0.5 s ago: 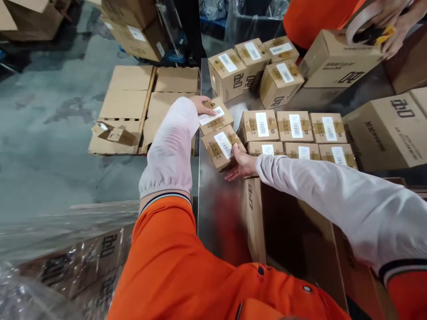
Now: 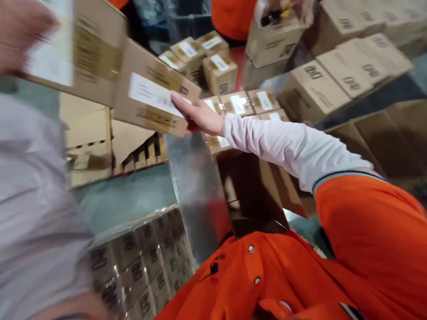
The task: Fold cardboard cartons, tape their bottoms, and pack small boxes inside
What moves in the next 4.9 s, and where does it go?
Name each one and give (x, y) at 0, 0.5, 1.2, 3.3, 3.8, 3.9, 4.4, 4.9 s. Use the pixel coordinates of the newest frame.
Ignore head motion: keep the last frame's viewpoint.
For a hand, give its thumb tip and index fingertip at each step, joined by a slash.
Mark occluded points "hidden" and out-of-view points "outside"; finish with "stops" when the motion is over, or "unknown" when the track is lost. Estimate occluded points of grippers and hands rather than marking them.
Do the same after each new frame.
open cardboard carton: (250, 191) (250, 191) (250, 191) (256, 182) (279, 200) (273, 196) stops
open cardboard carton: (294, 191) (294, 191) (294, 191) (296, 166) (314, 169) (311, 158) stops
small box with barcode label: (247, 105) outside outside (380, 142) hidden hidden hidden hidden
small box with barcode label: (157, 93) outside (421, 162) (404, 166) hidden hidden hidden hidden
right hand: (174, 97)/(169, 102) outside outside/(407, 182) (378, 181)/(364, 171) (339, 181)/(354, 162) unknown

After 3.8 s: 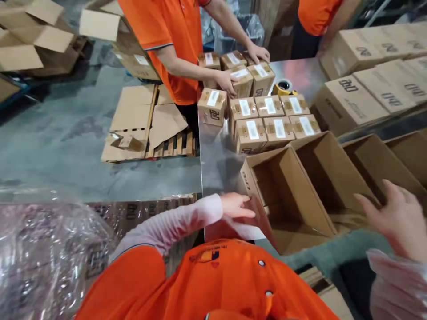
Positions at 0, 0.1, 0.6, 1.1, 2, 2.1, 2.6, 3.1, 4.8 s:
open cardboard carton: (330, 178) (329, 166) stops
open cardboard carton: (377, 169) (376, 159) stops
small box with barcode label: (212, 106) (212, 106) (211, 101) (213, 102) (220, 90) (221, 91) (208, 130) (216, 147) (373, 124)
small box with barcode label: (251, 134) (251, 134) (251, 134) (249, 130) (232, 155) (230, 157) (222, 162) (225, 168) outside
left hand: (256, 216)/(253, 199) (237, 188)/(237, 176) (237, 117)/(243, 93) (223, 121)/(228, 91) (219, 102)/(217, 76) (224, 94)/(217, 72) (205, 139)/(203, 118) (208, 136)/(212, 129) (382, 108)/(365, 115)

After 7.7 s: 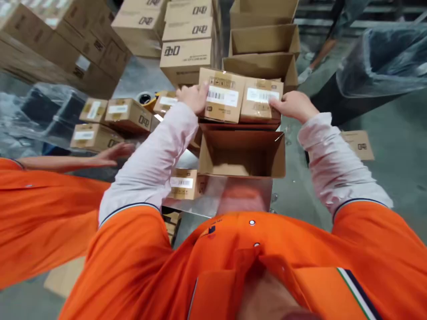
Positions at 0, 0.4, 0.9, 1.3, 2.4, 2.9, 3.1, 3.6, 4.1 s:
open cardboard carton: (242, 158) (242, 158) (242, 158) (242, 158) (242, 158) (242, 158) (242, 158) (272, 148) (265, 157)
small box with barcode label: (222, 95) (235, 99) (226, 108) stops
small box with barcode label: (262, 100) (258, 104) (254, 108) stops
small box with barcode label: (96, 185) (96, 185) (96, 185) (141, 186) (162, 207) (194, 169) (221, 137) (220, 141) (236, 140)
small box with barcode label: (183, 185) (183, 185) (183, 185) (183, 185) (204, 192) (284, 142) (288, 122) (251, 143) (251, 143)
left hand: (205, 78)/(200, 91) (213, 90)/(212, 100) unknown
right hand: (269, 97)/(279, 107) (246, 105)/(242, 108) (233, 163)/(228, 157) (195, 194)/(200, 186) (206, 202)/(211, 194) (277, 185)/(281, 154) (306, 130)/(309, 142) (258, 158)/(263, 168) (259, 162)/(259, 164)

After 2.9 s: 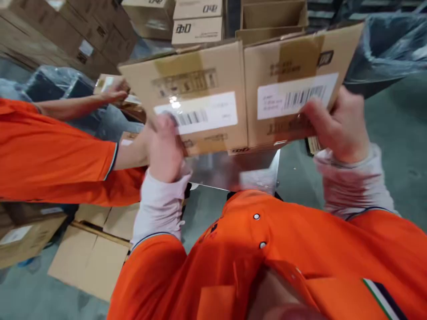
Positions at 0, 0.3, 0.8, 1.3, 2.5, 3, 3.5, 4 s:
open cardboard carton: (244, 151) (244, 151) (283, 113) (267, 125) hidden hidden hidden (261, 33)
open cardboard carton: (252, 80) (252, 80) (252, 80) (252, 80) hidden hidden (258, 10) (256, 17)
open cardboard carton: (269, 36) (269, 36) (269, 36) (269, 36) (269, 36) (264, 27) (259, 19) (256, 16)
open cardboard carton: (274, 14) (274, 14) (274, 14) (274, 14) (274, 14) (262, 21) (254, 26) (250, 19)
small box with barcode label: (211, 128) (238, 92) (234, 110) (248, 108) (219, 128) (219, 128) (219, 128) hidden
small box with barcode label: (297, 89) (295, 89) (258, 118) (258, 118) (258, 118) (258, 118) (258, 118) hidden
orange tape dispenser: hidden hidden (275, 27) (275, 27) (275, 27) (275, 27) (275, 27) (268, 20)
right hand: (298, 106)/(294, 102) (314, 84)/(315, 103) (267, 124)/(272, 135) (267, 132)/(266, 135) (332, 66)/(323, 73) outside/(289, 5) outside outside

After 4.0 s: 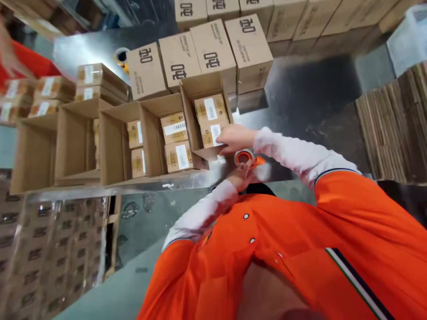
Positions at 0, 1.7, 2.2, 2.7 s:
open cardboard carton: (207, 114) (255, 146) (256, 146) (262, 146)
orange tape dispenser: (246, 159) hidden (240, 199) hidden
left hand: (245, 180)/(243, 167) (243, 199)/(231, 179) (247, 195)/(229, 175) (267, 187)/(247, 167)
right hand: (221, 148)/(222, 141) (272, 186)/(251, 164) unknown

